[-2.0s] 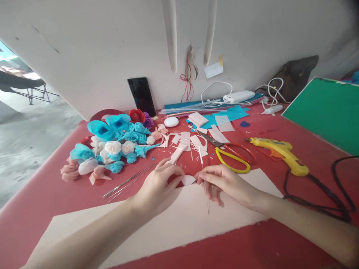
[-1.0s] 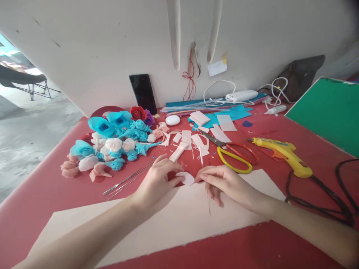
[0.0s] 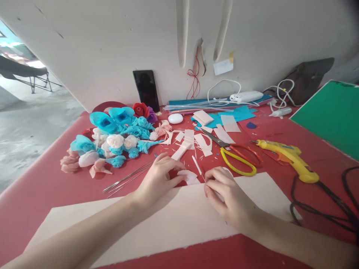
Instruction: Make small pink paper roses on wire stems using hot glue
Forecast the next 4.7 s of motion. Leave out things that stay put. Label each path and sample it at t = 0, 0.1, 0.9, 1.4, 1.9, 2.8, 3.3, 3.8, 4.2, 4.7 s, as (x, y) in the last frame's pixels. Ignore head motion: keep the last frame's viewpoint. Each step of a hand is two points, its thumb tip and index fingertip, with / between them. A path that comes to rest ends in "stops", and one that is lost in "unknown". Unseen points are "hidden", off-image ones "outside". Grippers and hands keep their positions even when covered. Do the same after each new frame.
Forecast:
wire stem with pink paper tip: (203, 177) (202, 177) (202, 175) (202, 179) (200, 177) hidden hidden (240, 164) (240, 165) (244, 168)
pink paper petal: (189, 177) (189, 177) (190, 179) (188, 177) (186, 178) (209, 133) (217, 125) (219, 139) (221, 142) (229, 152)
left hand: (186, 172)/(184, 171) (187, 171)/(184, 171) (188, 180)/(190, 183) (187, 176)/(184, 184) (191, 180)/(186, 181) (219, 126)/(221, 156) unknown

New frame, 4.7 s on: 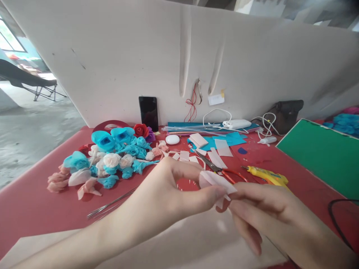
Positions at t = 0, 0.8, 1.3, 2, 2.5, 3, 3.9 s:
wire stem with pink paper tip: (230, 200) (237, 210) (269, 237) (247, 234) (248, 239) (248, 244) hidden
pink paper petal: (217, 185) (225, 194) (235, 193) (229, 184) (228, 181) (234, 183) (239, 196)
left hand: (226, 187)/(229, 210) (232, 202)/(238, 225) (230, 204)/(248, 220) (235, 201)/(242, 207) (231, 190)/(235, 199) (233, 198)/(228, 198) (235, 208)/(233, 209)
right hand: (222, 204)/(219, 221) (221, 215)/(249, 253) (226, 203)/(231, 240) (224, 207)/(247, 258) unknown

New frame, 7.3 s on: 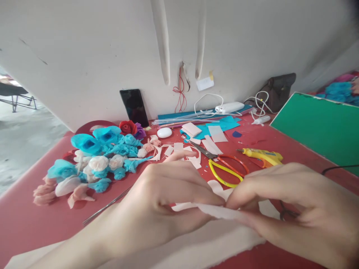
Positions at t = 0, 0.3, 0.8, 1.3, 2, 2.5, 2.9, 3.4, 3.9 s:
wire stem with pink paper tip: hidden (230, 215) (232, 217) (238, 223) (245, 229) (251, 230) (241, 212) (230, 210) (235, 222)
pink paper petal: (219, 212) (220, 205) (228, 205) (229, 221) (224, 216) (223, 220) (213, 203) (218, 199) (221, 209)
left hand: (220, 211)/(229, 217) (217, 214)/(219, 198) (217, 215)/(218, 219) (229, 231)/(221, 237) (203, 214)/(215, 236) (210, 243)/(217, 246) (211, 214)/(216, 223) (216, 206)/(217, 226) (219, 223)/(212, 239)
right hand: (237, 206)/(233, 216) (237, 212)/(242, 229) (240, 217)/(248, 242) (238, 220)/(231, 220) (233, 210)/(231, 218) (226, 182)/(226, 187) (273, 150)/(266, 158) (235, 202)/(232, 201) (249, 215)/(239, 212)

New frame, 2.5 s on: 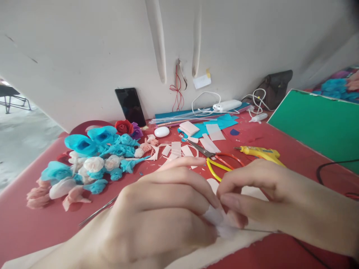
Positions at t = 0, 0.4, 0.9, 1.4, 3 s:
wire stem with pink paper tip: (247, 230) (236, 212) (226, 210) (231, 222) (217, 193)
pink paper petal: (219, 220) (208, 203) (214, 198) (216, 209) (201, 184)
left hand: (206, 244)/(212, 247) (206, 214)/(211, 224) (211, 206)/(212, 227) (214, 224)/(207, 241) (199, 182)/(193, 194)
right hand: (222, 181)/(223, 185) (269, 147)/(263, 155) (232, 201)/(228, 200) (245, 215)/(235, 212) (266, 158)/(258, 147)

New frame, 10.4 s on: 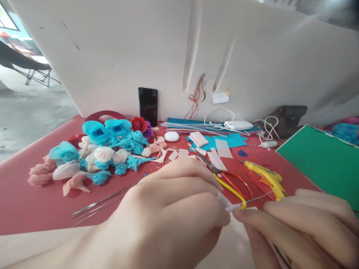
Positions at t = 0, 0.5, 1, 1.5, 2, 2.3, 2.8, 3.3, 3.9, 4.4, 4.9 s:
wire stem with pink paper tip: (248, 201) (246, 200) (243, 200) (231, 218) (232, 210) (233, 205) (234, 199) (237, 198) (236, 198) (237, 184) (238, 174)
pink paper petal: (227, 204) (230, 207) (230, 208) (231, 217) (233, 215) (225, 203) (221, 189) (219, 192) (213, 193) (216, 177) (217, 166)
left hand: (218, 209)/(236, 234) (236, 229)/(247, 256) (211, 202)/(240, 235) (208, 210)/(228, 225) (210, 200)/(224, 233) (215, 195)/(229, 221) (213, 196)/(219, 210) (215, 198)/(215, 213) (218, 196)/(224, 189) (220, 196)/(241, 204) (186, 148)/(173, 171)
right hand: (251, 217)/(240, 215) (248, 223)/(244, 217) (257, 210)/(247, 213) (246, 206)/(238, 215) (232, 211)/(224, 217) (229, 204)/(222, 207) (230, 200)/(229, 205) (236, 199)/(234, 199) (236, 199)/(230, 198) (233, 195)/(228, 198) (231, 175)/(229, 177)

